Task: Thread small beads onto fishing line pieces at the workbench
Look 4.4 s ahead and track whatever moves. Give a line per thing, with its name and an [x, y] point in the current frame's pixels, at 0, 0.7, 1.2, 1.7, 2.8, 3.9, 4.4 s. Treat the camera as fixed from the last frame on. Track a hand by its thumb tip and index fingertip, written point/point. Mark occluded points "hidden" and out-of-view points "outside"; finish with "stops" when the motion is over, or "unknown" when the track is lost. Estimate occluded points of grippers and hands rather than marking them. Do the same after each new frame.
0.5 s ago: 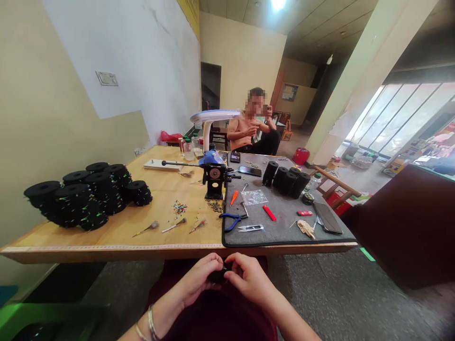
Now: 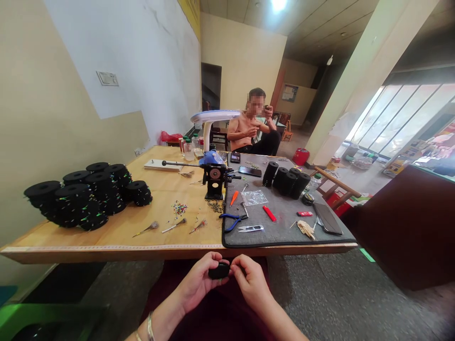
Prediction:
black foam spool with green beads: [219, 271] [226, 270] [228, 271] [229, 276] [226, 279] [222, 272] [222, 274]
left hand: [219, 264]/[220, 258] [225, 273]/[225, 259] [227, 275]/[226, 261] [230, 275]/[227, 264] [229, 276]/[226, 269] [217, 278]/[219, 263] [225, 273]/[223, 270]
right hand: [232, 266]/[231, 272] [233, 258]/[231, 264] [233, 258]/[236, 265] [232, 264]/[233, 268] [229, 271]/[230, 275] [231, 253]/[236, 261] [228, 263]/[227, 268]

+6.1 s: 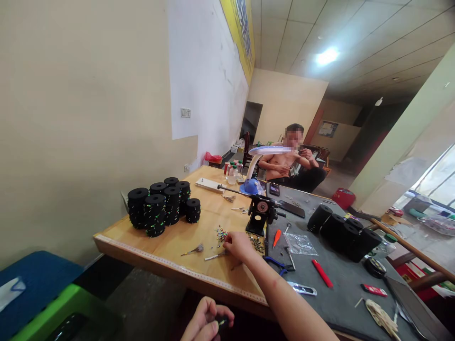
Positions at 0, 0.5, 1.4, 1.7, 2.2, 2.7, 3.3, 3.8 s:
black foam spool with green beads: hidden hidden [228, 318] [229, 320] [229, 322] [231, 324] [234, 328] [235, 329]
right hand: [227, 244]/[226, 244] [226, 242]/[225, 243] [241, 307]/[240, 316] [242, 309]/[242, 318] [243, 312]/[242, 322] [246, 318]/[243, 326] [247, 318]/[245, 322] [247, 314]/[246, 318]

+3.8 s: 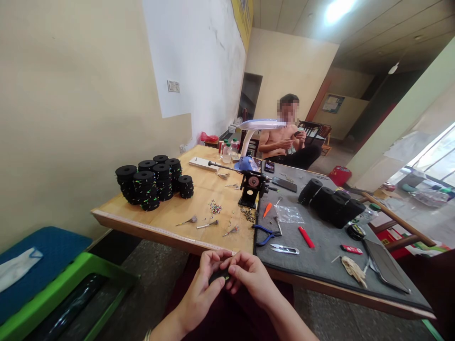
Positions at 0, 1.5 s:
right hand: [230, 267]/[231, 270] [229, 280]/[229, 285]

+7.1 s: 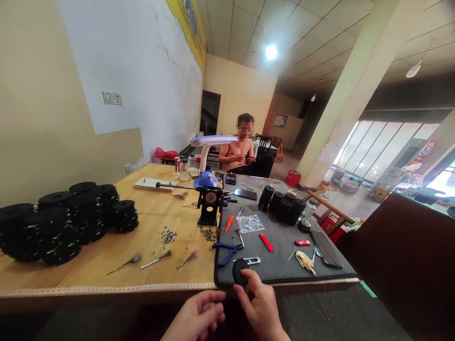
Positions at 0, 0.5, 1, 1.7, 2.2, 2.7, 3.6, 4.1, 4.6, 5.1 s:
plain black foam spool: [240, 271] [244, 276] [255, 276] [276, 265] stops
wire bead threader with orange beads: [188, 259] [188, 259] [188, 259] [188, 259] [188, 259] [188, 259] [194, 260] [200, 310] [197, 318] [193, 323]
right hand: [238, 284]/[240, 274] [240, 285]/[244, 278] [253, 287]/[256, 277] [260, 267]/[261, 264] [190, 318]/[189, 311] [211, 296]/[213, 306] [219, 290]/[220, 298] [205, 307]/[208, 318] [203, 310]/[207, 320] [207, 308]/[208, 323]

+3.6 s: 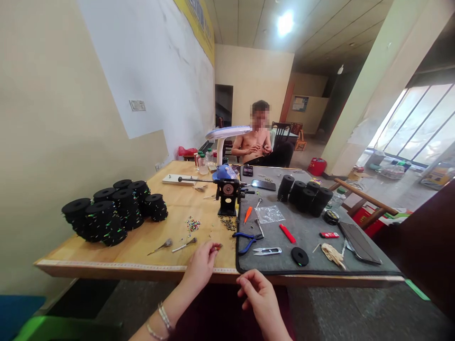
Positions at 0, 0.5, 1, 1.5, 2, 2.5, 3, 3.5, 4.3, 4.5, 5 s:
wire bead threader with orange beads: [216, 247] [223, 292] [221, 299] [218, 303] [220, 306] [222, 306] [225, 308] [226, 312] [220, 307] [218, 306] [211, 307]
left hand: [216, 252]/[220, 248] [230, 293]/[223, 302] [231, 299]/[224, 309] [231, 299]/[228, 305] [229, 296]/[225, 303] [229, 299]/[227, 306] [229, 302]/[230, 311] [229, 307]/[231, 313] [224, 287]/[225, 291] [222, 284]/[222, 288] [219, 289]/[220, 293]
right hand: [239, 277]/[241, 283] [228, 291]/[231, 300] [226, 293]/[231, 302] [230, 292]/[232, 304] [225, 297]/[229, 311] [228, 293]/[232, 307] [231, 292]/[234, 301] [236, 289]/[241, 298] [232, 311]/[236, 314] [235, 312]/[238, 314] [236, 297]/[242, 304]

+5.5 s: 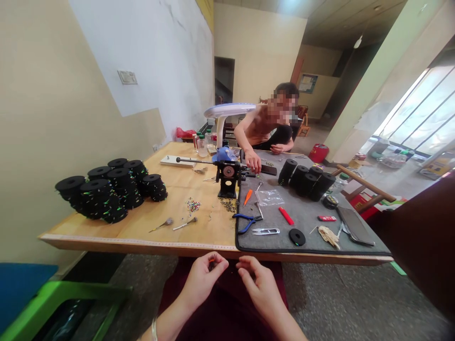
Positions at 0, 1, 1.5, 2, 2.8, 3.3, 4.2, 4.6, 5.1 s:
wire bead threader with orange beads: [213, 267] [211, 237] [210, 225] stops
wire bead threader with white beads: [186, 224] [186, 224] [191, 221] [208, 281] [218, 286] [216, 289] [219, 293] [218, 287] [214, 283]
left hand: [229, 260]/[226, 269] [213, 226]/[217, 214] [188, 221]/[195, 215] [213, 269]/[211, 269] [226, 277]/[222, 283] [227, 277]/[222, 285] [228, 284]/[227, 293] [227, 273]/[222, 283] [224, 271]/[218, 279]
right hand: [239, 269]/[238, 263] [235, 254]/[237, 261] [232, 258]/[233, 265] [222, 266]/[227, 274] [221, 272]/[226, 280] [223, 272]/[227, 281] [219, 277]/[224, 284] [222, 270]/[227, 280] [218, 278]/[223, 288]

